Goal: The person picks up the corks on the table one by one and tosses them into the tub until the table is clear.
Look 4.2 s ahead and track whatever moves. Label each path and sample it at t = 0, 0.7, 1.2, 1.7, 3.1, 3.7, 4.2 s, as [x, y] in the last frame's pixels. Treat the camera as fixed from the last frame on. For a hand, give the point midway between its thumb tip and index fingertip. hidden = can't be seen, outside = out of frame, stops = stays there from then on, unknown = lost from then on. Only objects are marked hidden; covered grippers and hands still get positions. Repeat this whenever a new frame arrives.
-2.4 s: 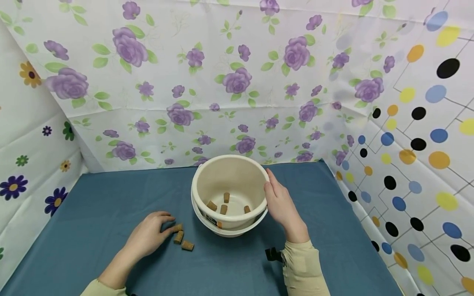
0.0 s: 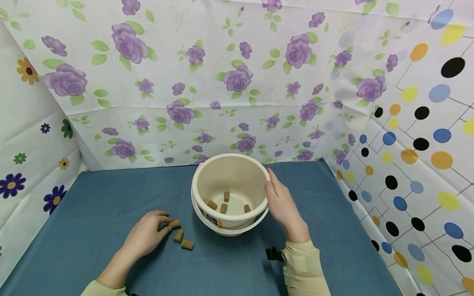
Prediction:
brown cork: [175, 224] [174, 221] [174, 217] [173, 211] [182, 193] [196, 190] [210, 189]
left hand: [172, 225] [173, 221] [172, 216] [171, 211] [179, 196] [194, 191] [206, 191]

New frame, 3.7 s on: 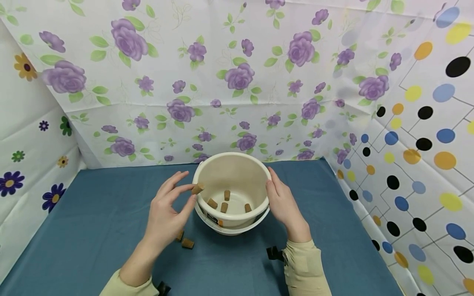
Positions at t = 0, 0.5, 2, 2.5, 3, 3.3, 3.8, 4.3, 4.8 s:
brown cork: [197, 189] [211, 189] [238, 192] [241, 192] [243, 191] [246, 189] hidden hidden hidden
left hand: [195, 191] [207, 191] [234, 193] [236, 193] [238, 192] [240, 190] [242, 191] [239, 188] [207, 186]

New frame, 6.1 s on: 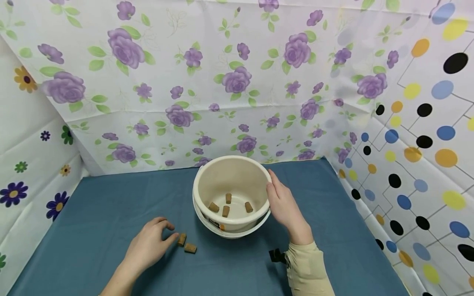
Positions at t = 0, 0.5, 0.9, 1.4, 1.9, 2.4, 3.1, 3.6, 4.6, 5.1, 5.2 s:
brown cork: [182, 239] [182, 239] [182, 239] [182, 238] [182, 238] [182, 238] [182, 237] [182, 237] [180, 219] [176, 204] [176, 201]
left hand: [177, 232] [179, 234] [181, 233] [182, 236] [182, 238] [180, 240] [178, 241] [177, 241] [179, 220] [175, 206] [175, 204]

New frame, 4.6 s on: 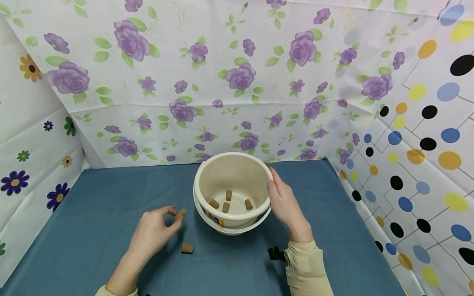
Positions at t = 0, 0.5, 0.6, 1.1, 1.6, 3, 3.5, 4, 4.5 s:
brown cork: [181, 215] [177, 199] [177, 196] [182, 188] [191, 186] [207, 185] [213, 185] [219, 185] [224, 185]
left hand: [179, 216] [176, 201] [176, 199] [180, 191] [188, 189] [204, 187] [211, 186] [217, 187] [222, 188]

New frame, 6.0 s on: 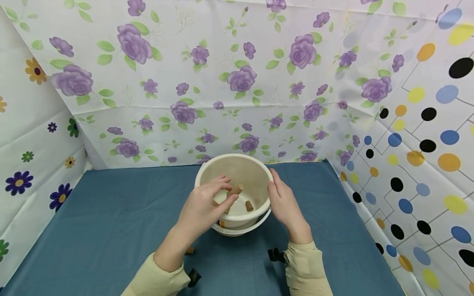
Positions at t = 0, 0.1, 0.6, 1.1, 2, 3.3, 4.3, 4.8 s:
brown cork: [236, 191] [237, 191] [240, 212] stops
left hand: [233, 194] [234, 194] [235, 191] [233, 190] [222, 190] [195, 194] [186, 220] [187, 231]

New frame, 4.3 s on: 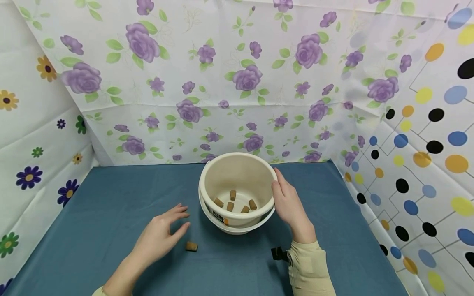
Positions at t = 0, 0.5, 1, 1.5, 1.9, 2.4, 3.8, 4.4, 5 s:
brown cork: [191, 246] [191, 246] [191, 246] [191, 246] [192, 246] [191, 248] [191, 246] [190, 238] [186, 226]
left hand: [190, 217] [191, 228] [192, 235] [192, 237] [192, 242] [191, 246] [190, 247] [189, 238] [186, 225]

